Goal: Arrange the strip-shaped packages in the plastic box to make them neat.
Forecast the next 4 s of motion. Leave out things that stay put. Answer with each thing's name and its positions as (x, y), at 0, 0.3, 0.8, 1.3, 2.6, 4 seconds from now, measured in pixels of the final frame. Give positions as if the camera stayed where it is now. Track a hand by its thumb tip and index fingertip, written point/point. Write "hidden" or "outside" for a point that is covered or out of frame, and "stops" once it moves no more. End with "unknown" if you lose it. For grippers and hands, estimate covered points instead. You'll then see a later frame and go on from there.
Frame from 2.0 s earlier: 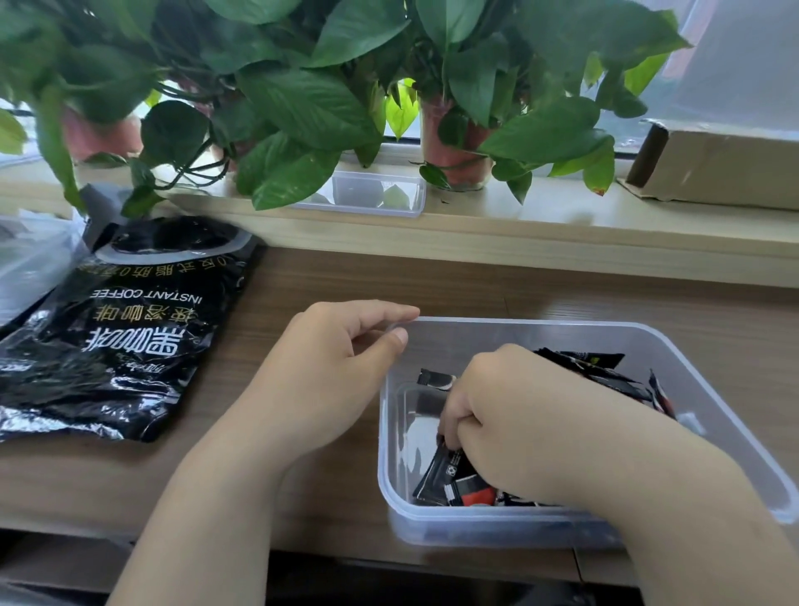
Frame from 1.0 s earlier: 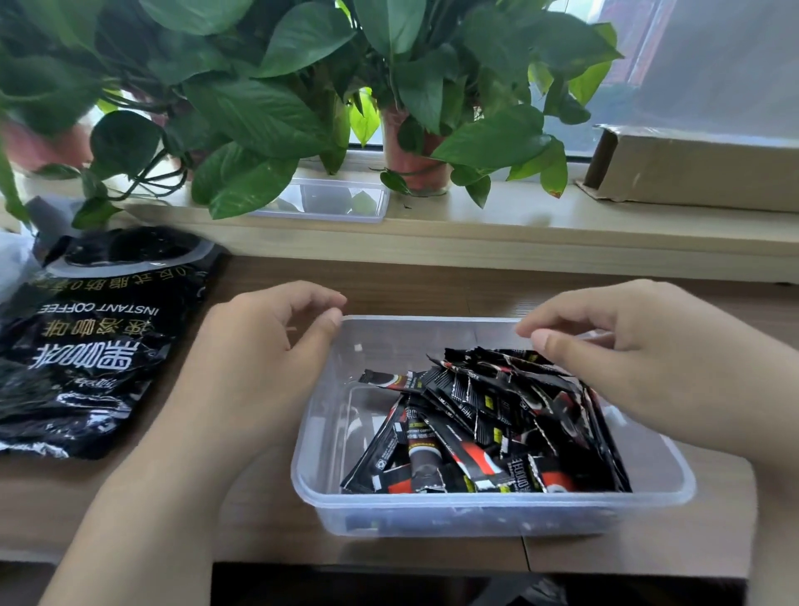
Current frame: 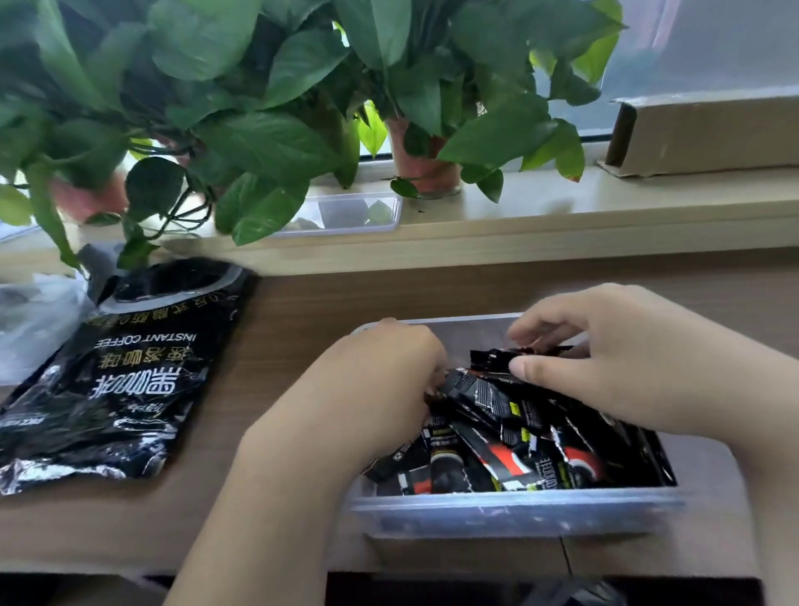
bunch of black coffee stick packets: (441, 381) (431, 385) (435, 328) (391, 303) (488, 312) (481, 307)
left hand: (413, 393)/(440, 389) (407, 361)/(437, 356) (405, 340)/(417, 321) (399, 331)/(403, 324) (504, 373)/(484, 330) (510, 352)/(472, 330)
right hand: (509, 362)/(504, 342) (504, 355)/(500, 341) (536, 396)/(535, 341) (537, 413)/(534, 376) (517, 276)/(504, 250) (515, 271)/(496, 284)

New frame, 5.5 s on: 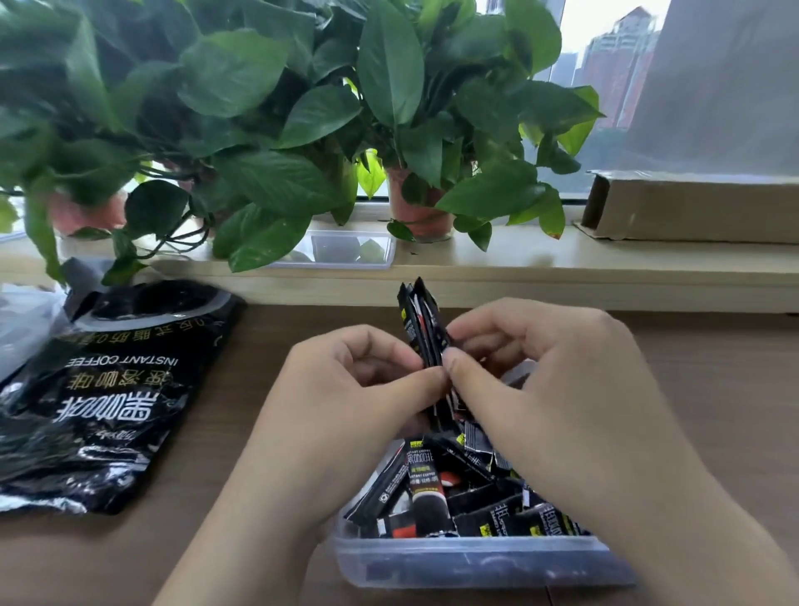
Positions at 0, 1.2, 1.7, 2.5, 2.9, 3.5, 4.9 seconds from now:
bunch of black coffee stick packets: (432, 344) (492, 353) (574, 338) (576, 346) (571, 343) (569, 346) (371, 489)
left hand: (449, 377)/(426, 375) (394, 338)/(408, 355) (433, 420)/(438, 429) (439, 405)/(444, 436) (445, 405)/(449, 437) (500, 412)/(442, 462) (358, 404)/(384, 395)
right hand: (442, 353)/(438, 342) (491, 374)/(497, 372) (553, 359)/(557, 353) (549, 362)/(554, 356) (547, 361)/(553, 355) (545, 362)/(549, 356) (373, 521)/(390, 486)

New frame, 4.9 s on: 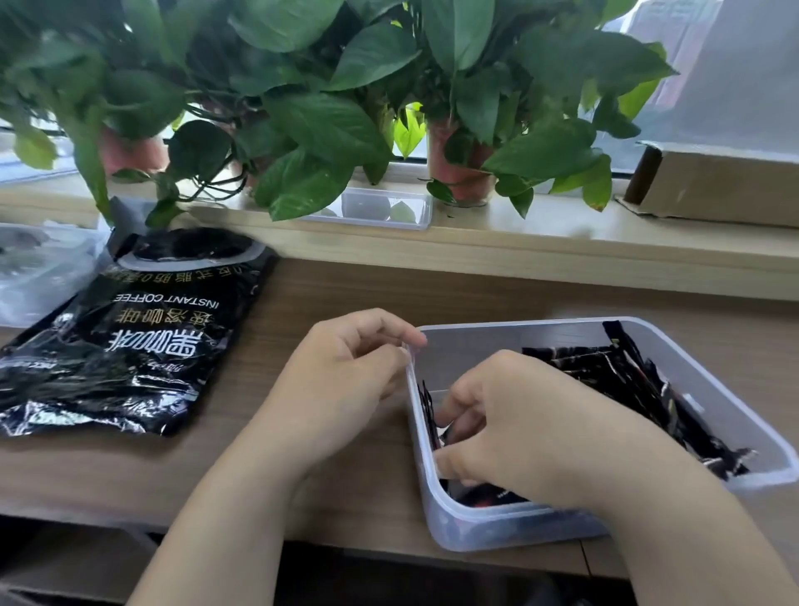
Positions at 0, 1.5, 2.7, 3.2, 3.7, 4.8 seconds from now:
bunch of black coffee stick packets: (431, 425) (442, 436) stops
bunch of black coffee stick packets: hidden (456, 401) (443, 359) (477, 328) (439, 328) (462, 337)
left hand: (407, 351)/(432, 346) (413, 352)/(417, 399) (389, 343)/(372, 372) (490, 295)/(485, 311) (466, 293)/(427, 329) (515, 333)/(461, 334)
right hand: (419, 460)/(432, 432) (529, 384)/(511, 367) (474, 353)/(476, 366) (483, 330)/(490, 339) (605, 330)/(612, 334) (577, 376)/(583, 387)

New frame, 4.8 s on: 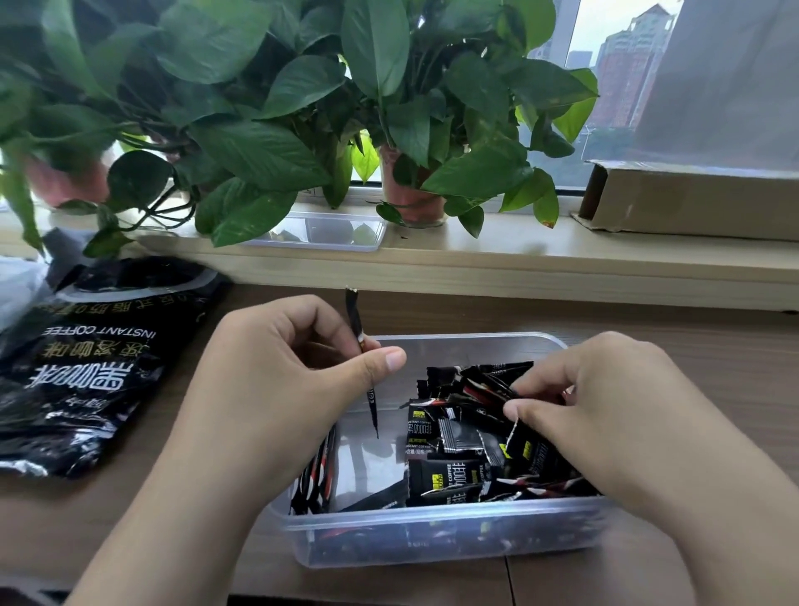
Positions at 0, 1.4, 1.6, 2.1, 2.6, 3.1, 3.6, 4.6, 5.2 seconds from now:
bunch of black coffee stick packets: (363, 360) (348, 342) (350, 341) (350, 345) (396, 345) (369, 349) (331, 342) (358, 341) (348, 345)
left hand: (413, 353)/(364, 357) (364, 310)/(335, 333) (366, 313)/(340, 334) (382, 317)/(348, 337) (420, 320)/(394, 356) (379, 319)/(361, 350) (368, 336)/(338, 351) (389, 329)/(362, 353) (349, 306)/(346, 288)
right hand: (500, 395)/(505, 406) (521, 348)/(508, 333) (502, 402)/(495, 375) (501, 391)/(500, 395) (414, 346)/(389, 337) (393, 450)/(379, 366) (521, 358)/(511, 352) (368, 371)/(352, 337) (378, 387)/(351, 332)

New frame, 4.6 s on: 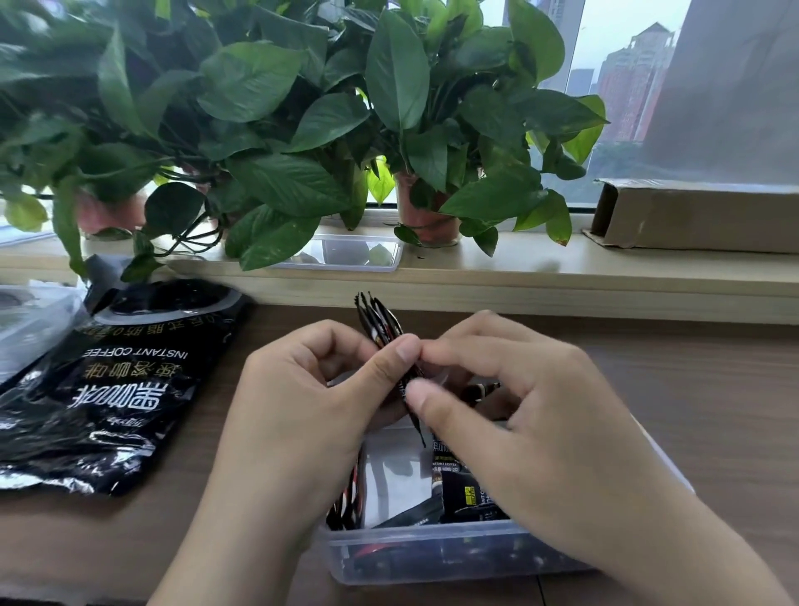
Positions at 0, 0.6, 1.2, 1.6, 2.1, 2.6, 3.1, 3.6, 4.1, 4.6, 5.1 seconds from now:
bunch of black coffee stick packets: (396, 362) (379, 366) (388, 406) (340, 457) (322, 464) (326, 492) (348, 494) (364, 486) (380, 474) (385, 497) (385, 497)
bunch of black coffee stick packets: (497, 396) (497, 396) (497, 396) (497, 396) (497, 396) (497, 396) (497, 396) (492, 406) (502, 381) (543, 347) (504, 353)
left hand: (428, 352)/(399, 374) (385, 329)/(380, 312) (295, 341)/(304, 352) (319, 386)/(327, 381) (321, 379)/(334, 365) (353, 401)/(370, 445) (352, 403)/(389, 436) (347, 405)/(388, 446) (344, 413)/(399, 446) (353, 403)/(417, 414) (426, 351)/(430, 341)
right hand: (408, 392)/(390, 359) (415, 406)/(390, 354) (400, 411)/(412, 404) (365, 462)/(383, 450) (332, 505)/(367, 468) (392, 430)/(365, 435) (559, 341)/(531, 353) (521, 408)/(506, 410) (517, 373)/(503, 374) (545, 353)/(536, 350) (505, 356)/(507, 359)

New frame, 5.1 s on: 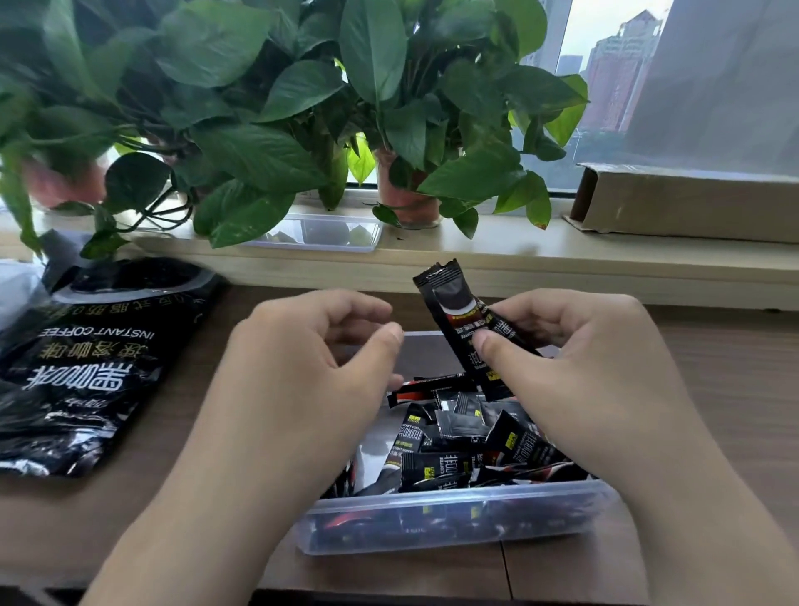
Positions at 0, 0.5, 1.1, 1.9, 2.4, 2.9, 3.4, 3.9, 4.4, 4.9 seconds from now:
bunch of black coffee stick packets: (472, 330) (465, 328) (434, 331) (413, 327) (414, 325) (415, 310) (393, 341) (419, 364) (348, 425) (343, 446)
left hand: (394, 328)/(398, 317) (484, 306)/(473, 298) (433, 334)/(445, 319) (412, 298)/(389, 246) (399, 293)/(395, 270) (431, 306)/(432, 307) (403, 333)/(418, 339) (317, 347)/(309, 323) (309, 351)/(320, 343) (363, 410)/(323, 353)
right hand: (474, 333)/(475, 336) (449, 365)/(446, 346) (443, 359)/(437, 332) (425, 369)/(387, 290) (428, 358)/(411, 298) (420, 349)/(418, 330) (388, 387)/(396, 380) (413, 380)/(431, 389) (347, 444)/(374, 432) (336, 438)/(362, 458)

